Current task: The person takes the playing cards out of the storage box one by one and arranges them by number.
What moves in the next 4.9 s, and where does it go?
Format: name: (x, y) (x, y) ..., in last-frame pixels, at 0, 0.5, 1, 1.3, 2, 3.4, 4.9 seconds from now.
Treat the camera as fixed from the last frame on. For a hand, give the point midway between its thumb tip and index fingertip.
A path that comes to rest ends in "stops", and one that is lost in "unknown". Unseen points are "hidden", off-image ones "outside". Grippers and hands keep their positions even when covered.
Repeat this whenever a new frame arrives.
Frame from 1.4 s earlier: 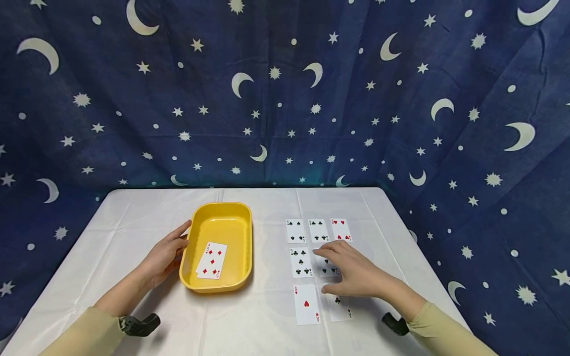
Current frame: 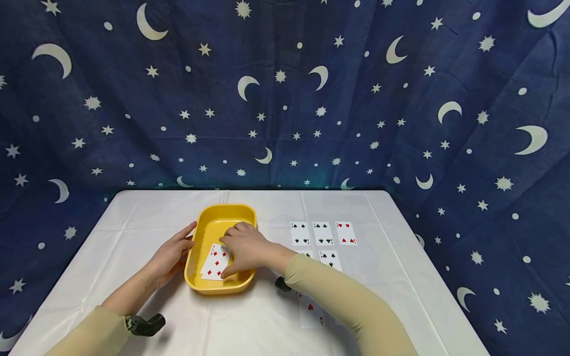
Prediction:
five of diamonds card: (216, 262) (217, 262) (216, 263) (216, 263) (215, 261) (289, 232) (358, 260)
right hand: (221, 260) (224, 271) (224, 269) (223, 268) (220, 264) (294, 233) (366, 261)

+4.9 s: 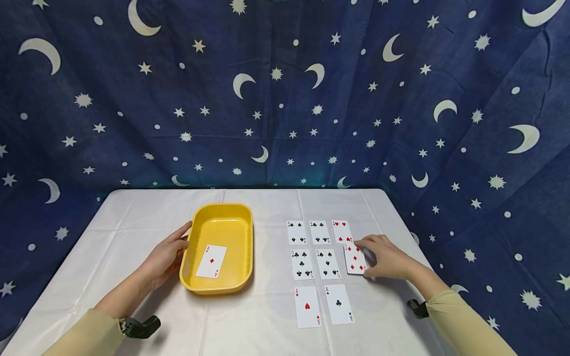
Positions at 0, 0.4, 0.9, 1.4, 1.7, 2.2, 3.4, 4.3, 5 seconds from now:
right hand: (362, 260) (361, 262) (360, 263) (361, 264) (360, 264) (361, 259) (274, 240) (218, 254) (217, 267)

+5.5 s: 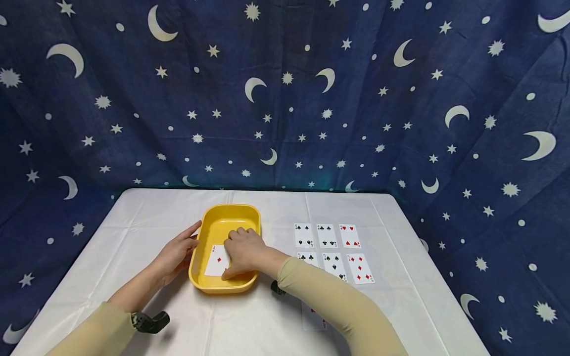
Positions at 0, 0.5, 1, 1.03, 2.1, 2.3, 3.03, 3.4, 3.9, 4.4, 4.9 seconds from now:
ace of diamonds card: (218, 260) (219, 260) (219, 260) (219, 260) (236, 245) (245, 242) (293, 241) (314, 247) (338, 258) (361, 268) (371, 279)
right hand: (226, 266) (226, 266) (226, 265) (226, 265) (238, 247) (248, 244) (297, 242) (320, 249) (343, 260) (367, 270) (378, 281)

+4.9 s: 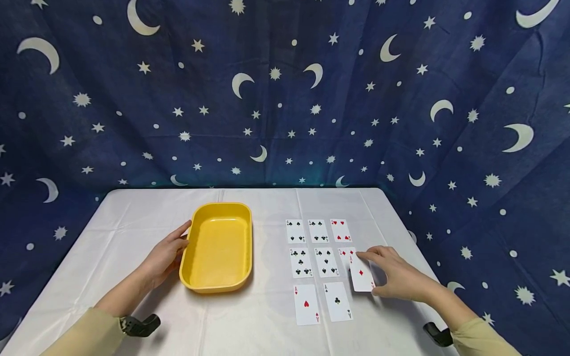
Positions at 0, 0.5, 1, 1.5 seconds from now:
ace of diamonds card: (362, 272) (366, 290) (366, 298) (367, 299)
right hand: (368, 274) (373, 291) (373, 298) (373, 299)

